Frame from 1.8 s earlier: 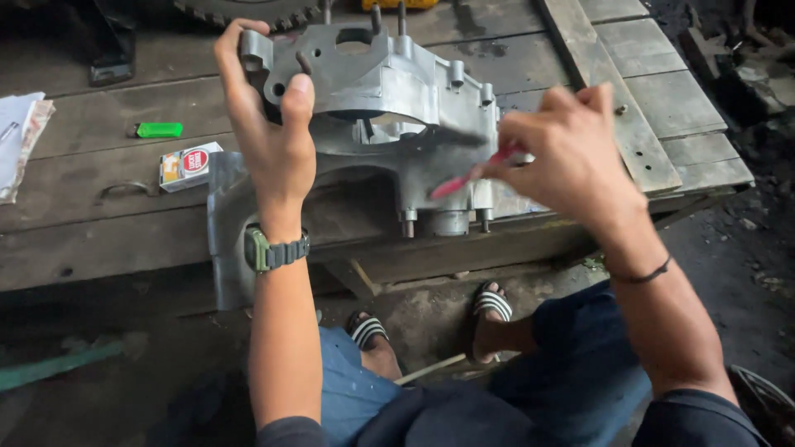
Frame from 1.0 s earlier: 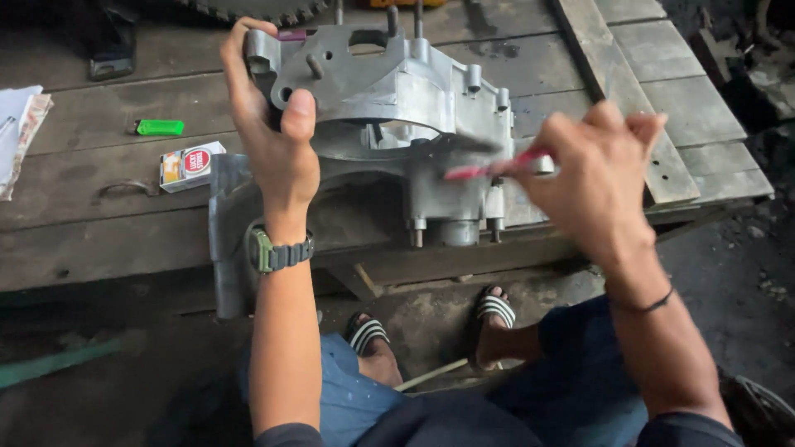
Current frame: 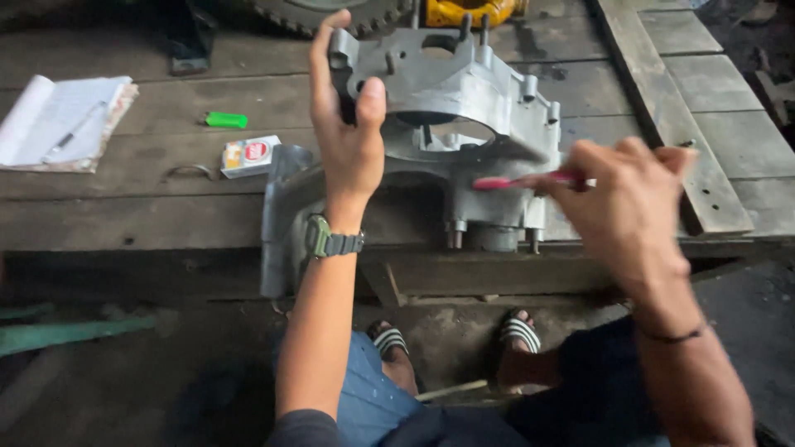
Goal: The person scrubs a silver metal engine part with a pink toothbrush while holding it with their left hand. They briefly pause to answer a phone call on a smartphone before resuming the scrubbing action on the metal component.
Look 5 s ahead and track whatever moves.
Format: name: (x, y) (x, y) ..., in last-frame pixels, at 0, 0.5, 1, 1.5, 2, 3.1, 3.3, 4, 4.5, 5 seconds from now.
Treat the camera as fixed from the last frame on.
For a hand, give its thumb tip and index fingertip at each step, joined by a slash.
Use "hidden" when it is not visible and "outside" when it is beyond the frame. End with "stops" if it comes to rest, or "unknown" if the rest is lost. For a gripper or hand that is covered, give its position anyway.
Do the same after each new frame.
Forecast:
silver metal engine casing: (441, 166) (450, 154) (465, 151) (463, 152) (459, 153) (451, 154) (451, 153) (448, 157) (452, 157) (454, 154)
pink toothbrush: (532, 181) (536, 208) (553, 205) (543, 223) (531, 227) (565, 219) (571, 207) (527, 208) (549, 207) (547, 217)
left hand: (370, 83)/(343, 21) (373, 83)/(351, 30) (374, 87)/(349, 29) (367, 101)/(339, 30) (366, 95)/(337, 29) (365, 116)/(352, 43) (387, 123)/(347, 54) (405, 117)/(362, 72) (395, 119)/(363, 70) (392, 120)/(364, 76)
right hand: (531, 180)/(574, 182) (544, 215)/(559, 219) (562, 222)/(569, 228) (569, 240)/(573, 240) (550, 245)/(558, 244) (607, 232)/(590, 214) (604, 209)/(600, 197) (555, 213)/(566, 215) (564, 216)/(575, 221) (580, 217)/(593, 224)

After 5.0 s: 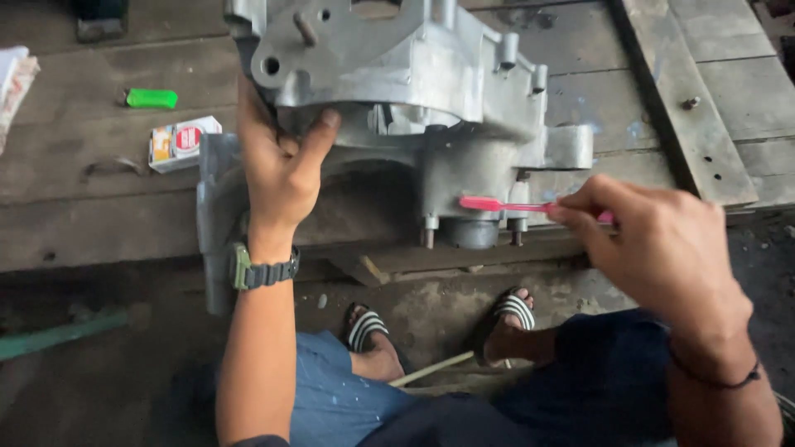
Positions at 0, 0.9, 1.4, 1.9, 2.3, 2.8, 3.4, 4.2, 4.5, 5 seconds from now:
pink toothbrush: (532, 207) (514, 184) (552, 148) (497, 185) (543, 142) (495, 196) (492, 189) (550, 165) (560, 164) (519, 191)
left hand: (332, 107)/(287, 49) (330, 101)/(285, 48) (323, 109)/(272, 45) (300, 111)/(276, 49) (310, 113)/(284, 50) (314, 98)/(262, 65) (320, 102)/(286, 54) (309, 100)/(285, 53) (310, 97)/(277, 42) (311, 101)/(296, 69)
right hand: (569, 207)/(584, 215) (539, 144)/(567, 165) (576, 113)/(600, 137) (533, 129)/(561, 143) (567, 113)/(593, 134) (539, 143)/(564, 168) (534, 138)/(556, 169) (571, 130)/(601, 154) (573, 136)/(604, 156) (554, 143)/(578, 168)

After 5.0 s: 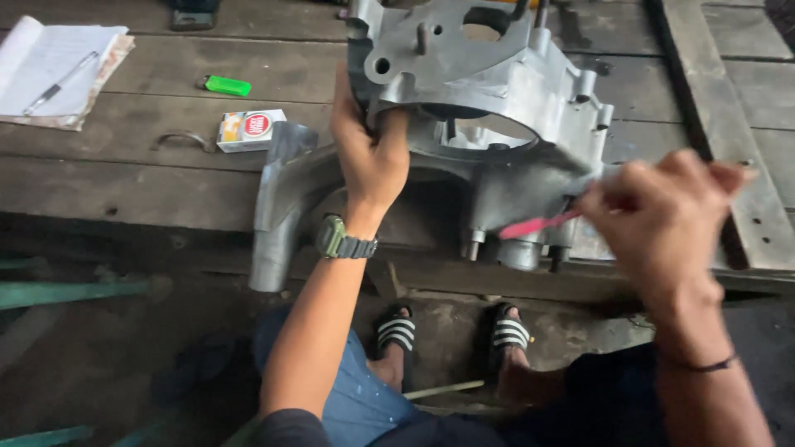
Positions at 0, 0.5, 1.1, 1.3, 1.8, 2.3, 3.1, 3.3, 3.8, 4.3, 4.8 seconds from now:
pink toothbrush: (562, 219) (603, 197) (607, 189) (594, 194) (567, 209) (604, 198) (550, 232) (599, 200) (578, 198) (537, 220) (595, 187)
left hand: (391, 103)/(386, 72) (394, 101)/(388, 86) (395, 99)/(387, 64) (392, 105)/(381, 58) (392, 107)/(386, 59) (390, 112)/(386, 61) (393, 117)/(379, 50) (392, 118)/(376, 47) (396, 115)/(369, 50) (394, 117)/(364, 48) (401, 111)/(375, 53)
right hand: (603, 178)/(625, 204) (634, 169)/(659, 193) (627, 170)/(658, 194) (634, 162)/(652, 192) (608, 174)/(628, 201) (639, 167)/(653, 195) (596, 182)/(618, 211) (633, 171)/(651, 190) (622, 172)/(645, 194) (597, 185)/(612, 207) (624, 160)/(643, 178)

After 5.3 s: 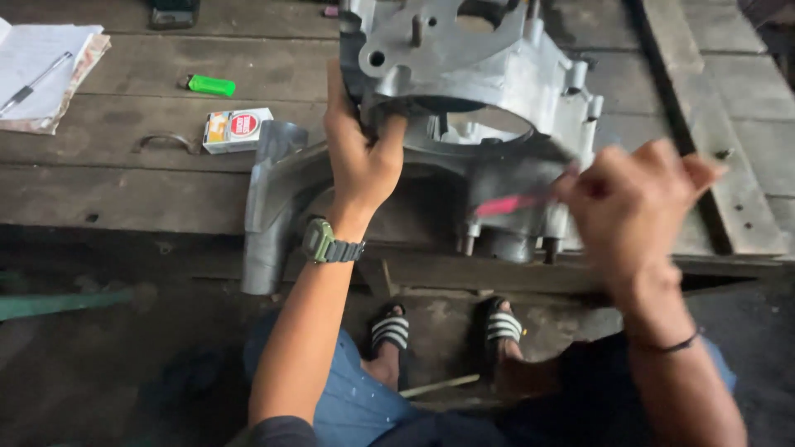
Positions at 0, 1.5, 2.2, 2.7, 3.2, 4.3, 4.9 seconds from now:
pink toothbrush: (537, 200) (538, 197) (526, 205) (546, 218) (547, 236) (541, 238) (533, 241)
left hand: (393, 106)/(379, 76) (381, 112)/(365, 43) (387, 105)/(374, 53) (385, 107)/(362, 36) (385, 110)/(367, 39) (383, 111)/(375, 52) (382, 112)/(376, 55)
right hand: (588, 159)/(606, 186) (578, 162)/(596, 191) (561, 168)/(589, 200) (581, 242)/(563, 220) (597, 256)/(569, 229) (590, 263)/(566, 230) (585, 267)/(559, 236)

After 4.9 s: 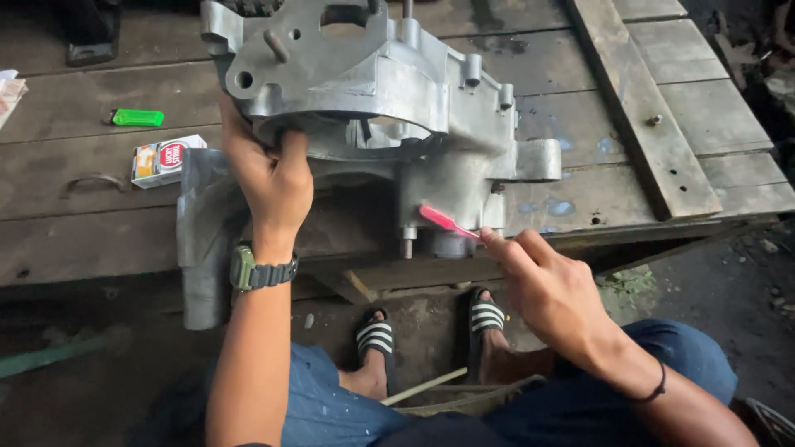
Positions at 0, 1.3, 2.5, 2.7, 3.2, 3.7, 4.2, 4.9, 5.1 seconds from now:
pink toothbrush: (475, 236) (519, 206) (513, 209) (526, 202) (491, 235) (502, 230) (520, 210) (495, 234) (500, 232)
left hand: (290, 130)/(267, 75) (294, 126)/(269, 76) (295, 124)/(274, 90) (295, 125)/(277, 96) (294, 124)/(269, 79) (292, 125)/(274, 90) (292, 124)/(275, 100) (295, 122)/(273, 91) (296, 121)/(274, 90)
right hand: (528, 254)/(497, 228) (545, 236)/(529, 215) (545, 247)/(525, 229) (557, 235)/(545, 220) (539, 255)/(518, 243) (539, 253)/(521, 235) (550, 244)/(534, 229) (544, 256)/(522, 239) (535, 257)/(511, 237)

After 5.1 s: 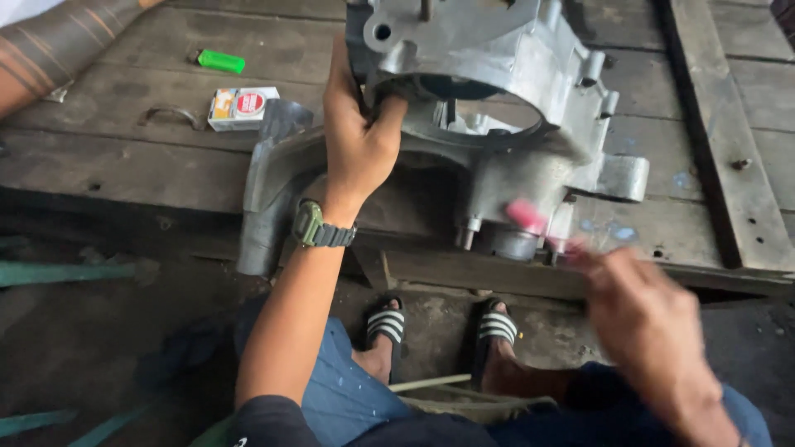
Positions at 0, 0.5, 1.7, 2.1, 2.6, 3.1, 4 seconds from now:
pink toothbrush: (560, 243) (585, 213) (588, 208) (566, 230) (584, 219) (583, 211) (566, 219)
left hand: (399, 89)/(390, 52) (398, 94)/(385, 35) (418, 101)/(360, 70) (425, 101)/(357, 65) (424, 103)/(342, 39) (428, 101)/(341, 34) (443, 81)/(386, 11)
right hand: (592, 276)/(572, 251) (614, 270)/(587, 234) (598, 255)/(595, 223) (599, 266)/(585, 239) (609, 264)/(584, 229) (605, 249)/(589, 228) (596, 259)/(575, 231)

